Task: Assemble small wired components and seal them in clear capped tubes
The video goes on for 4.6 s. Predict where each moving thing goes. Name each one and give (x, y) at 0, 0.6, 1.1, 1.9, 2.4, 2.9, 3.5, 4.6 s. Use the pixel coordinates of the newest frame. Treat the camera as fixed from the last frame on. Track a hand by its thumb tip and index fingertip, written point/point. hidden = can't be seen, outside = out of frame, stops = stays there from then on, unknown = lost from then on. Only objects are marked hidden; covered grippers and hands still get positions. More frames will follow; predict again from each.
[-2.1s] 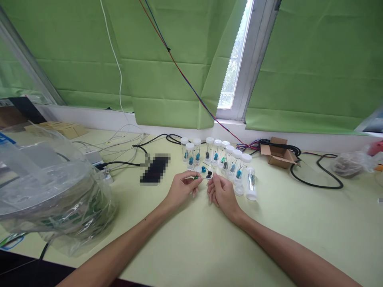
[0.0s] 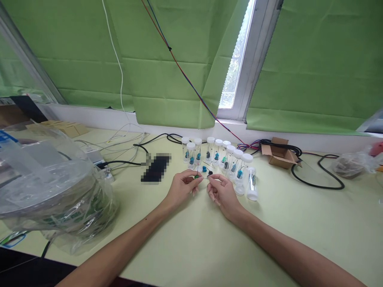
right hand: (208, 176)/(210, 179) (207, 178)/(208, 177) (212, 178)/(207, 182) (208, 173)/(212, 181) (208, 172)/(212, 179) (211, 178)/(208, 177) (211, 177)/(210, 185) (207, 180)/(211, 187)

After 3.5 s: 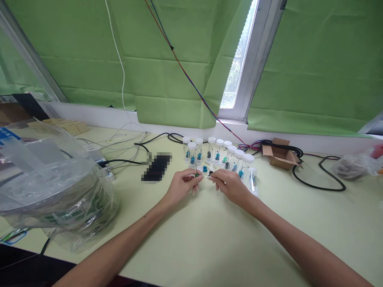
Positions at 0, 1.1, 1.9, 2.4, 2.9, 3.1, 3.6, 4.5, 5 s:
right hand: (212, 177)/(211, 185) (208, 179)/(211, 186) (210, 184)/(213, 186) (210, 180)/(214, 192) (207, 178)/(211, 191) (208, 178)/(213, 189) (207, 177)/(211, 188) (208, 182)/(216, 191) (206, 178)/(209, 195)

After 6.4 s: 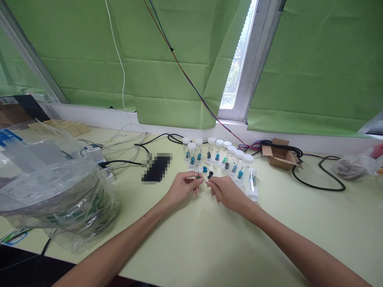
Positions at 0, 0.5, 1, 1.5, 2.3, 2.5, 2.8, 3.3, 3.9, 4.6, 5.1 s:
right hand: (209, 182)/(214, 195) (206, 180)/(208, 191) (205, 179)/(207, 187) (209, 184)/(211, 190) (205, 180)/(208, 192) (207, 180)/(209, 189) (205, 179)/(207, 191) (207, 184)/(206, 184) (208, 181)/(210, 191) (206, 177)/(211, 187) (206, 176)/(207, 186)

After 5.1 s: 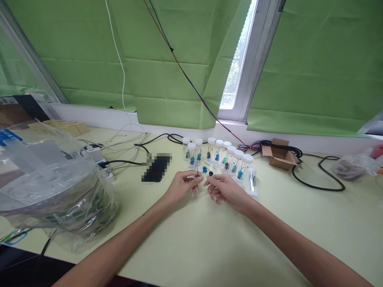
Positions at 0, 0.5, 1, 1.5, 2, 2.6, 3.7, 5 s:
right hand: (206, 176)/(207, 186) (210, 183)/(210, 189) (208, 182)/(213, 194) (207, 183)/(207, 191) (205, 179)/(205, 187) (208, 184)/(212, 190) (204, 178)/(205, 185) (205, 181)/(209, 193)

